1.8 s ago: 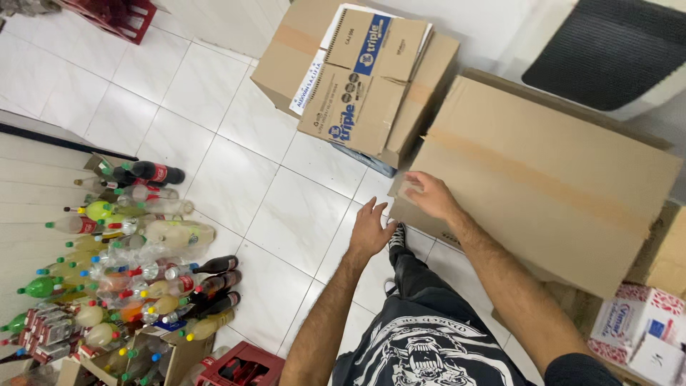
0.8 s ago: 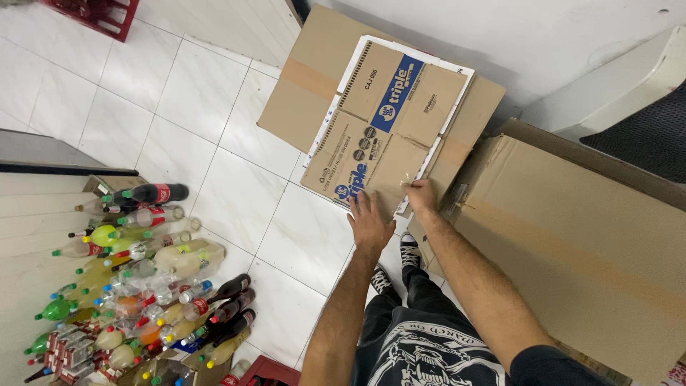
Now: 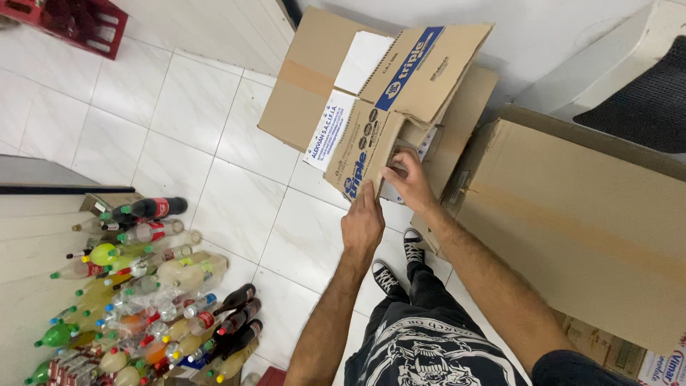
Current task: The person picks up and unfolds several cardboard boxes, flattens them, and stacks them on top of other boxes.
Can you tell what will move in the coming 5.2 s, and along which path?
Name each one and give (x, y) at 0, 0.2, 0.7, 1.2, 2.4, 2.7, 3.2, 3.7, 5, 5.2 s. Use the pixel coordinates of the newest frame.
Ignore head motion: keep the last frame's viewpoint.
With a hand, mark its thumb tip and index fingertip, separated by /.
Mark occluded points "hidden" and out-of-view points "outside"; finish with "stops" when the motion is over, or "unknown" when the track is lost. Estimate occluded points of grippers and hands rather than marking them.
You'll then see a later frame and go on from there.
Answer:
brown cardboard box with blue 'triple' print: (402, 107) (437, 105) (582, 231) (620, 281) outside outside outside outside (676, 284) (653, 280)
left hand: (376, 201)/(367, 181) (387, 225)/(384, 202) (478, 301)/(471, 279) (479, 246)/(467, 260) (651, 368)/(679, 296) (635, 345)/(617, 310) (639, 267)/(617, 211) (637, 248)/(611, 227) (632, 264)/(595, 210) (613, 268)/(559, 221)
right hand: (384, 167)/(392, 165) (428, 168)/(442, 153) (554, 241)/(528, 234) outside/(677, 320) outside outside outside outside (675, 262)/outside (682, 264)/(676, 252)

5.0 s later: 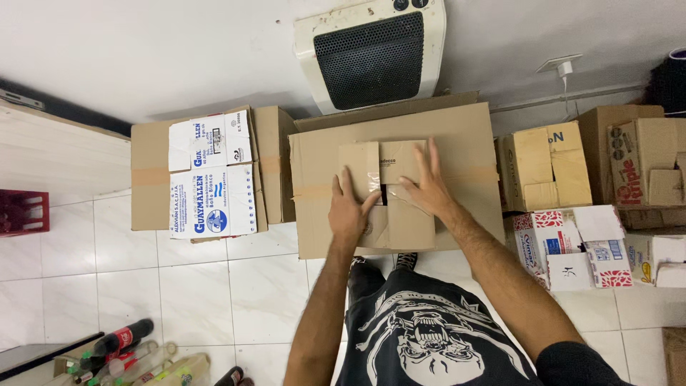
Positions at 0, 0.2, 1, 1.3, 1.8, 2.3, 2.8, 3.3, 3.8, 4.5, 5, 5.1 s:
brown cardboard box with blue 'triple' print: (387, 194) (386, 198) (402, 195) (403, 195) (403, 191) (400, 190) (395, 199) (394, 205) (391, 206) (407, 211) (503, 196) (521, 185)
left hand: (381, 193)/(345, 168) (373, 202)/(341, 186) (392, 230)/(370, 200) (401, 255)/(393, 227) (400, 201)/(379, 191) (395, 195)/(366, 164) (390, 190)/(360, 164) (365, 186)/(351, 175) (389, 199)/(361, 175) (391, 241)/(373, 220) (495, 232)/(467, 207) (522, 223)/(490, 200)
right hand: (400, 177)/(414, 144) (415, 174)/(430, 165) (432, 214)/(443, 180) (434, 202)/(447, 183) (443, 182)/(445, 179) (432, 147)/(412, 145) (399, 169)/(382, 133) (402, 173)/(395, 164) (396, 201)/(395, 175) (444, 251)/(461, 233) (575, 254)/(586, 236) (595, 242)/(607, 224)

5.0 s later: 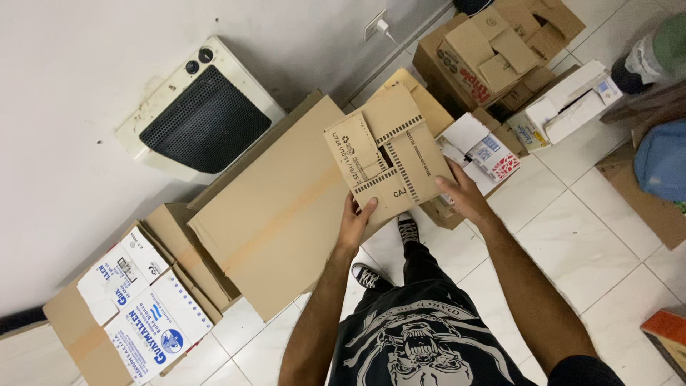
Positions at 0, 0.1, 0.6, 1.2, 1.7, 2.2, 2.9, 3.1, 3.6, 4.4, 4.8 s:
brown cardboard box with blue 'triple' print: (386, 155) (393, 139) (401, 119) (405, 123) (403, 123) (405, 119) (427, 98) stops
white Guaymallen cardboard box: (144, 303) (144, 303) (144, 303) (144, 303) (144, 303) (144, 303) (144, 303) (144, 303) (144, 300) (133, 294) (140, 287)
left hand: (376, 196)/(353, 187) (390, 175)/(366, 170) (413, 124)/(387, 133) (418, 135)/(392, 141) (414, 126)/(389, 141) (403, 135)/(380, 149) (305, 205)/(292, 203) (256, 245)/(244, 243) (195, 317)/(165, 323) (163, 336)/(156, 325) (116, 372)/(123, 362)
right hand: (433, 176)/(439, 155) (443, 157)/(448, 135) (451, 100)/(454, 90) (454, 110)/(456, 100) (454, 101)/(458, 96) (455, 89)/(460, 75) (312, 206)/(302, 189) (258, 250)/(250, 233) (185, 320)/(183, 306) (152, 316)/(161, 298) (138, 279)/(122, 267)

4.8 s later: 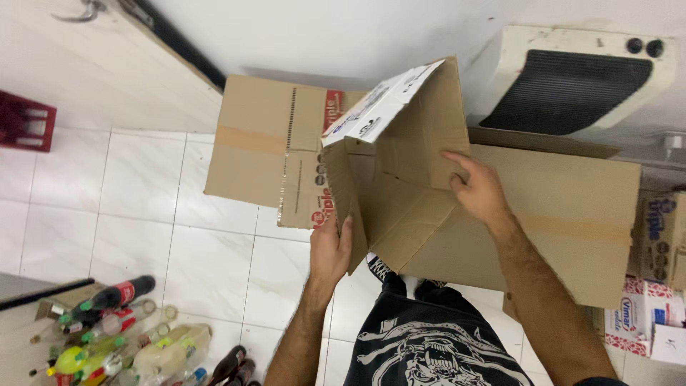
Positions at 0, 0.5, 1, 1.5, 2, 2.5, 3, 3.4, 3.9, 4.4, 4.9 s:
white Guaymallen cardboard box: (394, 166) (516, 214) (546, 223) (572, 222) (566, 221) (540, 217) (519, 212) (515, 212) (536, 225) (541, 236) (533, 234)
left hand: (348, 220)/(349, 215) (457, 227)/(454, 224) (524, 243)/(509, 227) (605, 327)/(568, 291) (577, 308)/(578, 293) (573, 227)/(542, 185) (532, 208)/(514, 180) (507, 199)/(492, 182) (559, 216)/(509, 196) (522, 243)/(506, 222) (535, 260)/(513, 218)
right hand: (453, 176)/(445, 151) (619, 259)/(603, 239) (669, 220)/(657, 209) (655, 194)/(640, 166) (656, 185)/(642, 157) (653, 165)/(657, 134) (582, 188)/(585, 189) (585, 190)/(587, 193) (630, 220)/(617, 196) (634, 247)/(605, 231) (625, 222)/(614, 206)

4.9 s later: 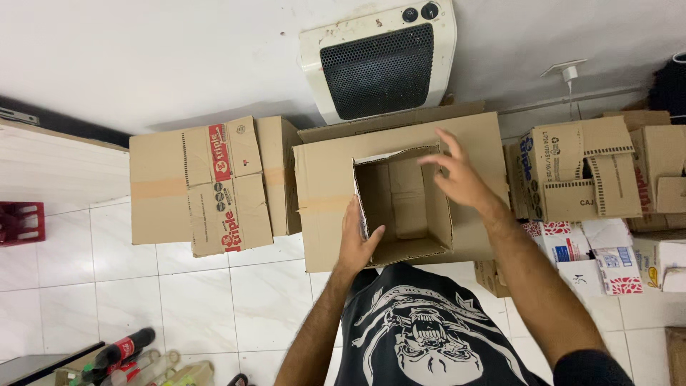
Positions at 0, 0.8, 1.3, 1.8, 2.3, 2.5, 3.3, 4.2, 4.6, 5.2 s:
white Guaymallen cardboard box: (403, 206) (399, 192) (396, 202) (390, 203) (396, 203) (396, 203) (409, 237) (680, 385) outside outside
left hand: (384, 231)/(357, 198) (395, 220)/(381, 208) (396, 200)/(361, 179) (352, 199)/(343, 187) (386, 217)/(359, 194) (387, 220)/(359, 205) (398, 286)/(386, 259) outside outside outside
right hand: (437, 176)/(421, 164) (421, 134)/(422, 128) (407, 166)/(413, 162) (409, 177)/(409, 162) (411, 178)/(422, 145) (418, 191)/(435, 161) (448, 303)/(465, 265) outside outside outside

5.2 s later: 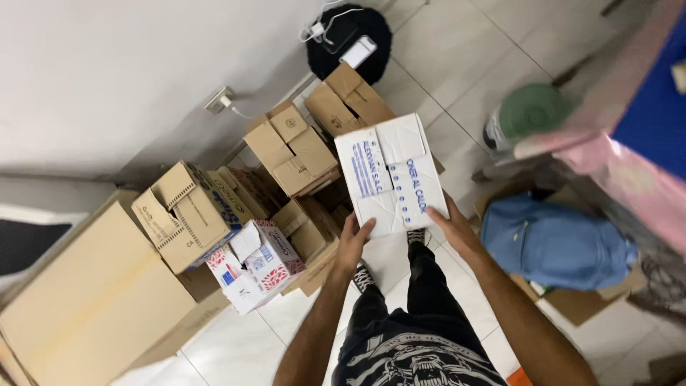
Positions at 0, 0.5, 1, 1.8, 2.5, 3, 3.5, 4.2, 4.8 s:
white Guaymallen cardboard box: (390, 177) (346, 99) (337, 106) (341, 103) (341, 103) hidden hidden hidden hidden
left hand: (375, 218)/(362, 210) (350, 128)/(333, 132) (342, 136)/(326, 142) (332, 167)/(318, 167) outside outside outside outside outside
right hand: (425, 206)/(439, 185) (380, 97)/(388, 86) (375, 114)/(375, 91) (338, 164)/(326, 140) outside/(189, 372) outside outside outside outside

